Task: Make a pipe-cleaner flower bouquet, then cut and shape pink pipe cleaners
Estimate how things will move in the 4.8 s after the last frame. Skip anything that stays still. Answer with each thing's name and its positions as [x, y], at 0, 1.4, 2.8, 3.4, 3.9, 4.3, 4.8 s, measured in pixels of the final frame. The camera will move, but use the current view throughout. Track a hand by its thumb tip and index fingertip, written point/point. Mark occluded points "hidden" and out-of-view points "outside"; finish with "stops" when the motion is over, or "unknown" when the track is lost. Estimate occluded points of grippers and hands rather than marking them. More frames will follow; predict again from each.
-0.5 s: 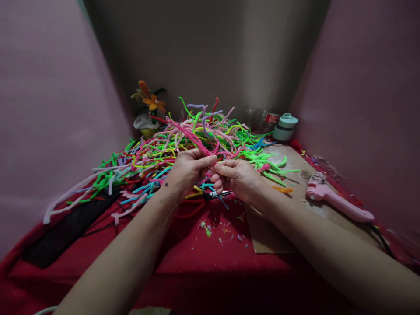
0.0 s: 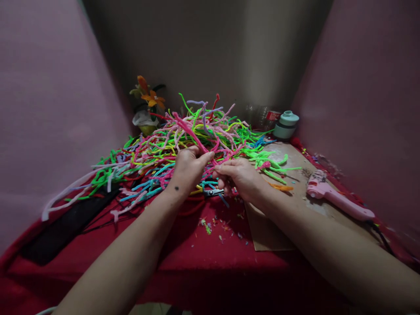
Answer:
pink pipe cleaner: [202, 148] [208, 152] [219, 163] [207, 173] [218, 149] stops
left hand: [214, 155]/[207, 162] [221, 156]/[208, 162] [213, 166]/[215, 171] [217, 164]/[209, 167] [216, 160]/[210, 166] [214, 156]/[207, 165] [214, 161]/[207, 169]
right hand: [214, 169]/[215, 177] [216, 167]/[217, 169] [220, 170]/[224, 173] [221, 164]/[221, 174] [217, 164]/[219, 172] [214, 164]/[215, 173] [215, 166]/[213, 171]

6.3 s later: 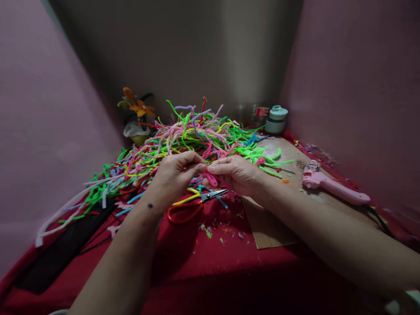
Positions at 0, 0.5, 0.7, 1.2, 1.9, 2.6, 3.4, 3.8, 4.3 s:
pink pipe cleaner: [210, 177] [208, 175] [204, 176] [207, 185] [206, 175] [206, 178] [212, 167] [219, 159] [215, 166]
left hand: [209, 167]/[206, 171] [209, 166]/[204, 172] [207, 167]/[197, 177] [206, 165]/[202, 167] [203, 157]/[198, 166] [207, 162]/[201, 172] [212, 158]/[211, 162] [221, 172]/[219, 178] [225, 169]/[219, 179]
right hand: [206, 170]/[211, 175] [206, 175]/[209, 177] [205, 175]/[209, 180] [203, 178]/[207, 183] [203, 172]/[203, 181] [203, 166]/[210, 180] [208, 164]/[210, 169] [213, 161]/[217, 159] [212, 162]/[215, 162]

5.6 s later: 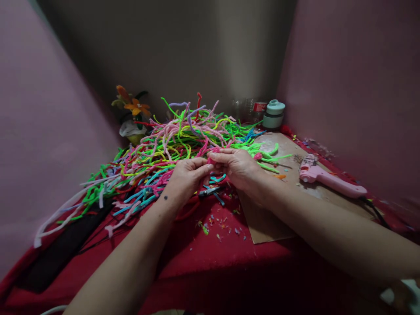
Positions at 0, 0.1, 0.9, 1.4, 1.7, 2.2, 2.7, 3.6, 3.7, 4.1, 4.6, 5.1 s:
left hand: [217, 166]/[210, 179] [219, 166]/[211, 179] [210, 165]/[215, 164] [217, 173]/[224, 173] [220, 168]/[221, 170] [207, 170]/[211, 172] [206, 174]/[209, 179] [207, 176]/[209, 179] [208, 179]/[213, 178] [215, 173]/[217, 168] [208, 176]/[215, 175] [217, 169]/[206, 171]
right hand: [209, 155]/[212, 157] [207, 156]/[211, 157] [215, 152]/[217, 153] [216, 152]/[216, 150] [213, 156]/[216, 156] [209, 163]/[216, 165] [210, 168]/[214, 170] [211, 167]/[215, 172] [211, 167]/[217, 171] [210, 162]/[218, 165] [208, 167]/[217, 168] [207, 163]/[210, 162]

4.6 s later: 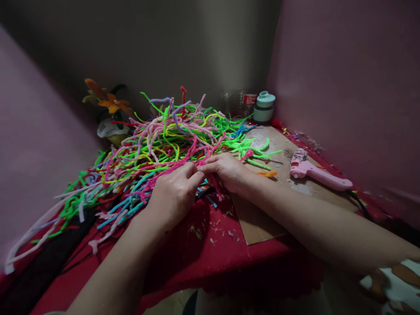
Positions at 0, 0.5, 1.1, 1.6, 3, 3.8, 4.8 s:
pink pipe cleaner: [200, 164] [195, 165] [198, 166] [203, 163] [187, 156] [192, 160] [193, 160]
left hand: [197, 180]/[205, 179] [206, 173]/[195, 176] [202, 177]/[200, 173] [207, 187]/[206, 172] [187, 166]/[184, 165] [199, 171]/[195, 171] [199, 170]/[196, 166]
right hand: [197, 172]/[206, 172] [195, 167]/[198, 166] [196, 162]/[199, 162] [200, 157]/[207, 157] [188, 179]/[197, 184] [195, 163]/[199, 165] [195, 157]/[204, 169]

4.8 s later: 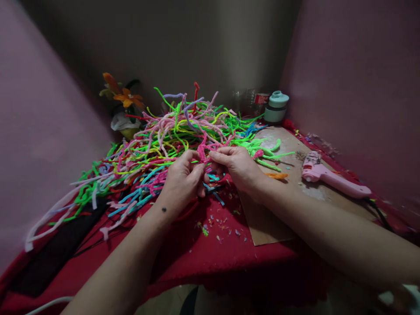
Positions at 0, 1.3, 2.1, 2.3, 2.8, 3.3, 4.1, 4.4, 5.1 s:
pink pipe cleaner: [204, 156] [209, 165] [210, 162] [210, 167] [208, 161] [204, 161] [209, 161] [209, 160] [203, 166]
left hand: [209, 166]/[206, 162] [211, 170]/[206, 174] [210, 170]/[209, 166] [215, 176]/[213, 167] [216, 173]/[208, 171] [201, 159]/[202, 152] [216, 182]/[216, 170] [219, 180]/[218, 167] [206, 162]/[199, 172]
right hand: [207, 153]/[215, 165] [205, 158]/[211, 165] [204, 161]/[212, 166] [206, 160]/[212, 165] [206, 155]/[211, 161] [200, 164]/[208, 169] [205, 163]/[213, 166] [206, 160]/[212, 164] [202, 174]/[210, 184]

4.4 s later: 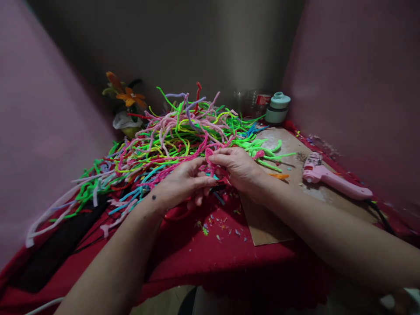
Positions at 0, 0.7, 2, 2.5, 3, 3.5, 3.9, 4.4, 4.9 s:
pink pipe cleaner: [209, 159] [204, 165] [205, 167] [204, 168] [206, 167] [204, 171] [203, 174] [202, 171] [204, 168]
left hand: [219, 180]/[218, 166] [207, 161]/[200, 171] [208, 165]/[202, 171] [206, 168]/[202, 174] [209, 169]/[204, 175] [207, 168]/[203, 173] [203, 174]/[198, 180] [206, 164]/[201, 170] [206, 167]/[203, 171]
right hand: [207, 159]/[212, 163] [203, 173]/[210, 183] [207, 171]/[205, 173] [207, 174]/[206, 175] [208, 175]/[206, 177] [202, 180]/[202, 185] [200, 186]/[202, 192] [200, 178]/[204, 183] [198, 178]/[202, 181]

